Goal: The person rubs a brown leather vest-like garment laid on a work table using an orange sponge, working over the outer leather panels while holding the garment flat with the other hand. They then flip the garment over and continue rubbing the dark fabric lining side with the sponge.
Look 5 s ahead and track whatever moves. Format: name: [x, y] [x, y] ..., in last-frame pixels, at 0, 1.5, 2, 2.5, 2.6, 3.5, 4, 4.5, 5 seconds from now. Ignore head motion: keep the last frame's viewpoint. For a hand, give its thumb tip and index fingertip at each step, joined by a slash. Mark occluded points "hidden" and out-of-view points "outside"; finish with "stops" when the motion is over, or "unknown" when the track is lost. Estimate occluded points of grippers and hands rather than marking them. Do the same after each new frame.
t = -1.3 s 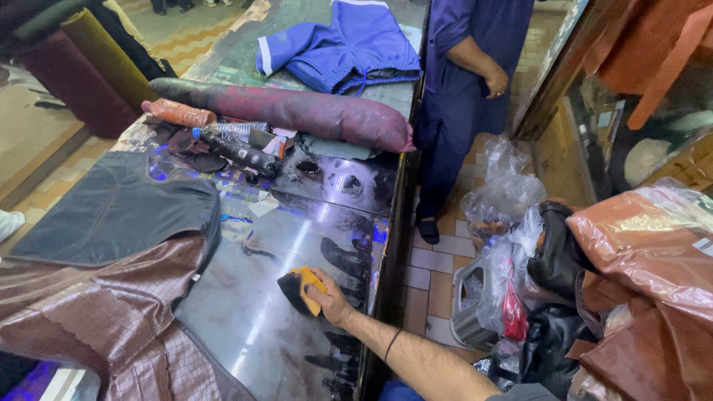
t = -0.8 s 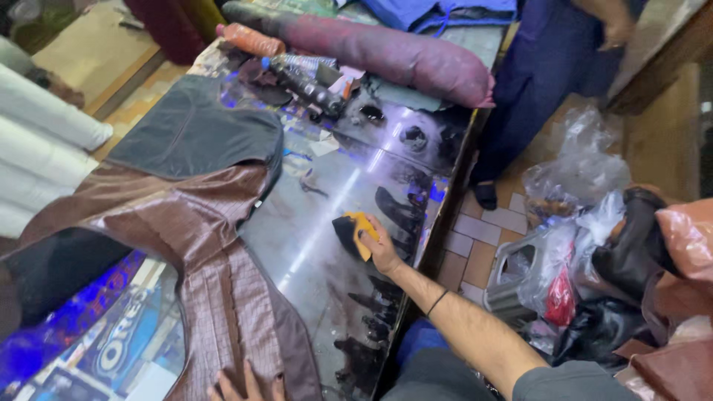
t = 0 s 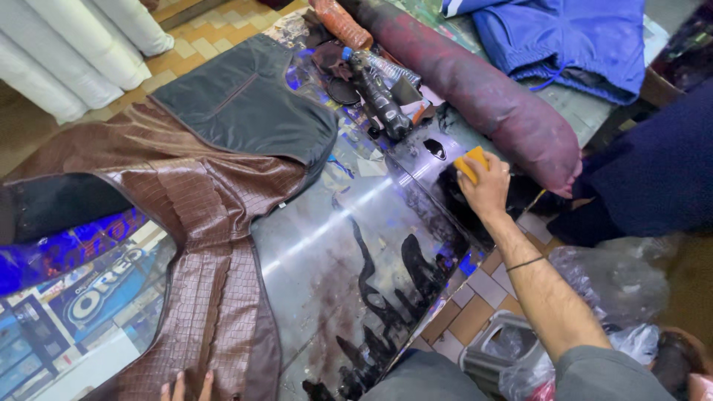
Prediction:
orange sponge with black stain: [470, 165] [476, 175] [462, 196] [472, 163] [464, 184] [458, 212] [278, 322] [291, 334] [242, 320]
brown leather vest with dark lining: [206, 223] [206, 223] [206, 223] [206, 223] [206, 223] [206, 223] [206, 223] [165, 299] [178, 324]
left hand: [223, 375]/[215, 356] [237, 396]/[206, 367] [237, 393]/[207, 365] [236, 393]/[206, 366] [234, 394]/[205, 367] [227, 389]/[205, 360] [212, 347]/[192, 311] [232, 383]/[218, 348] [248, 398]/[203, 355]
right hand: [455, 173]/[462, 159] [478, 188]/[468, 183] [475, 192]/[465, 188] [475, 184]/[473, 174] [468, 190]/[469, 177] [445, 204]/[449, 191] [298, 315]/[287, 290] [285, 340]/[289, 311] [246, 338]/[218, 332]

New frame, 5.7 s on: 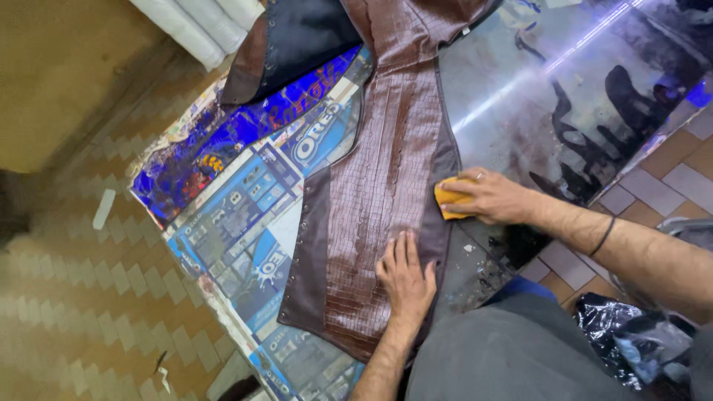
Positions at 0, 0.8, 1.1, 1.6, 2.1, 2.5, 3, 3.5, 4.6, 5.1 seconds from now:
orange sponge with black stain: [452, 198] [447, 241] [447, 252] [447, 189] [446, 241] [451, 149] [451, 209] [454, 215] [455, 276] [449, 257]
left hand: [435, 264]/[408, 232] [436, 283]/[399, 247] [438, 286]/[402, 247] [441, 284]/[406, 248] [440, 297]/[415, 265] [447, 273]/[422, 241] [443, 306]/[412, 275] [445, 314]/[410, 280] [435, 314]/[410, 280] [405, 323]/[383, 286]
right hand: [470, 198]/[444, 189] [467, 229]/[441, 222] [465, 243]/[439, 234] [455, 223]/[431, 209] [466, 234]/[437, 233] [469, 156]/[446, 144] [471, 208]/[445, 200] [463, 251]/[438, 240] [477, 265]/[447, 259] [462, 286]/[432, 275]

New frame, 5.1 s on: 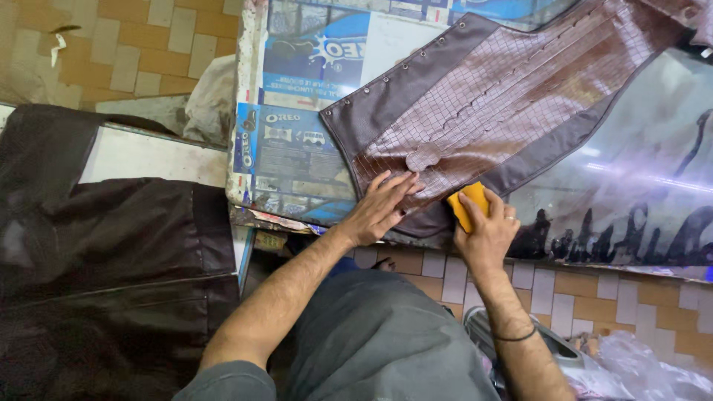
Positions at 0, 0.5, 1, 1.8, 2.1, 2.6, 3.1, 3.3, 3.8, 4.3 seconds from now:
orange sponge with black stain: [468, 205] [415, 241] [413, 237] [544, 216] [579, 168] [575, 155] [572, 153] [582, 145] [518, 131] [493, 125]
brown leather vest with dark lining: [501, 100] [501, 100] [501, 100] [501, 100] [501, 100] [501, 100] [554, 74] [559, 74] [543, 72] [540, 73]
left hand: [401, 214]/[413, 172] [380, 209]/[403, 173] [375, 211]/[399, 176] [385, 207]/[392, 178] [493, 143]/[503, 128] [490, 108]/[508, 75] [505, 96]/[528, 82] [505, 103]/[529, 87] [472, 112]/[491, 90] [472, 113]/[491, 76]
right hand: [448, 232]/[443, 204] [421, 253]/[421, 231] [422, 248]/[424, 227] [532, 217]/[557, 208] [596, 181]/[595, 160] [597, 167]/[587, 142] [590, 158]/[586, 135] [588, 150]/[594, 127] [514, 148]/[512, 124] [504, 133]/[508, 107]

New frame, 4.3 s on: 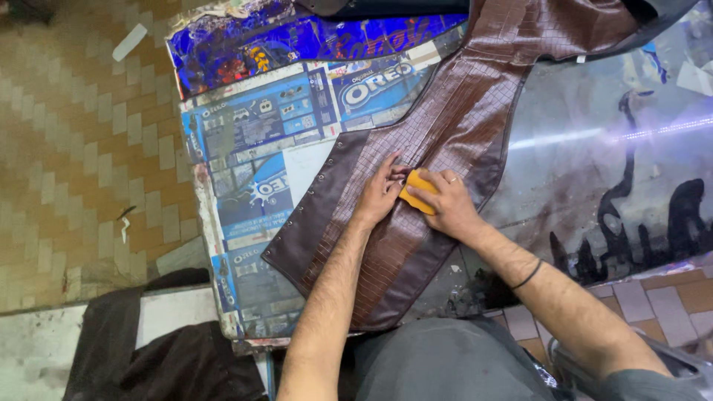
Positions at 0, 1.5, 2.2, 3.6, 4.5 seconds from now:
orange sponge with black stain: [419, 190] [417, 191] [401, 198] [398, 222] [387, 239]
brown leather vest with dark lining: [451, 123] [428, 140] [423, 150] [419, 164] [412, 176]
left hand: [401, 184]/[401, 150] [382, 206]/[376, 167] [380, 208]/[370, 165] [370, 255]/[362, 217] [358, 265]/[347, 228]
right hand: [435, 192]/[422, 172] [415, 197]/[414, 178] [402, 207]/[397, 190] [393, 238]/[391, 218] [382, 255]/[381, 234]

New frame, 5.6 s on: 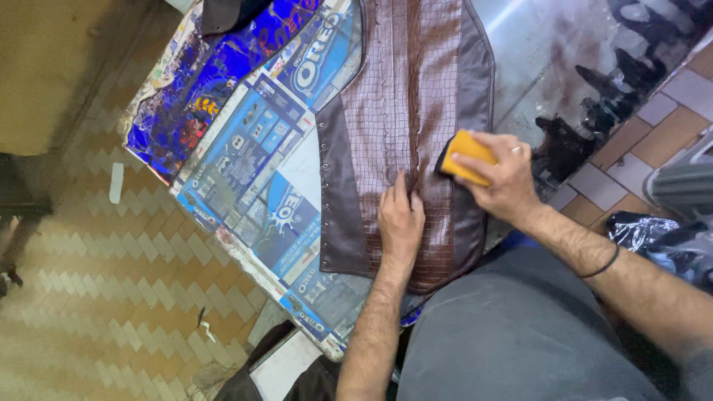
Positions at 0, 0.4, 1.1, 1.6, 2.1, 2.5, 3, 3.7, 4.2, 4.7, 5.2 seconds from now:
orange sponge with black stain: [466, 158] [425, 199] [440, 172] [458, 42] outside outside outside outside stops
brown leather vest with dark lining: [407, 117] [409, 122] [412, 107] [403, 85] [418, 45] [425, 40] [421, 13] outside outside [312, 41] [335, 60]
left hand: [415, 196]/[401, 170] [404, 196]/[371, 172] [414, 198]/[393, 177] [421, 196]/[405, 179] [394, 227]/[390, 214] [427, 239]/[397, 233] [432, 238]/[397, 231] [487, 161]/[470, 145] [421, 196]/[406, 188] unknown
right hand: [463, 184]/[456, 165] [436, 205]/[421, 195] [456, 173]/[438, 161] [459, 71]/[452, 55] outside [553, 35]/[548, 10] [500, 11]/outside outside outside [460, 95]/[449, 91] [521, 118]/[502, 107]

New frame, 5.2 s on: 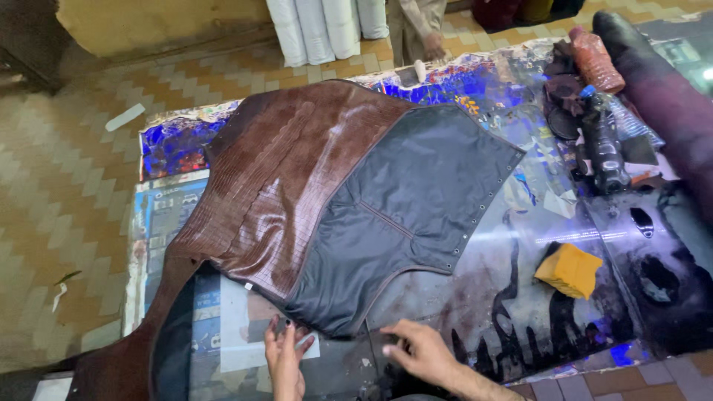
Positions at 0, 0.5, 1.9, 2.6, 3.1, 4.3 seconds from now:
brown leather vest with dark lining: [312, 206] [308, 223] [294, 234] [294, 234] [293, 237] [296, 219]
left hand: [290, 327]/[280, 317] [309, 317]/[294, 304] [250, 333]/[242, 323] outside unknown
right hand: [388, 350]/[384, 330] [462, 251]/[480, 235] [474, 243]/[464, 247] [480, 245]/[462, 246] [464, 242]/[464, 254] [439, 220]/[442, 220]

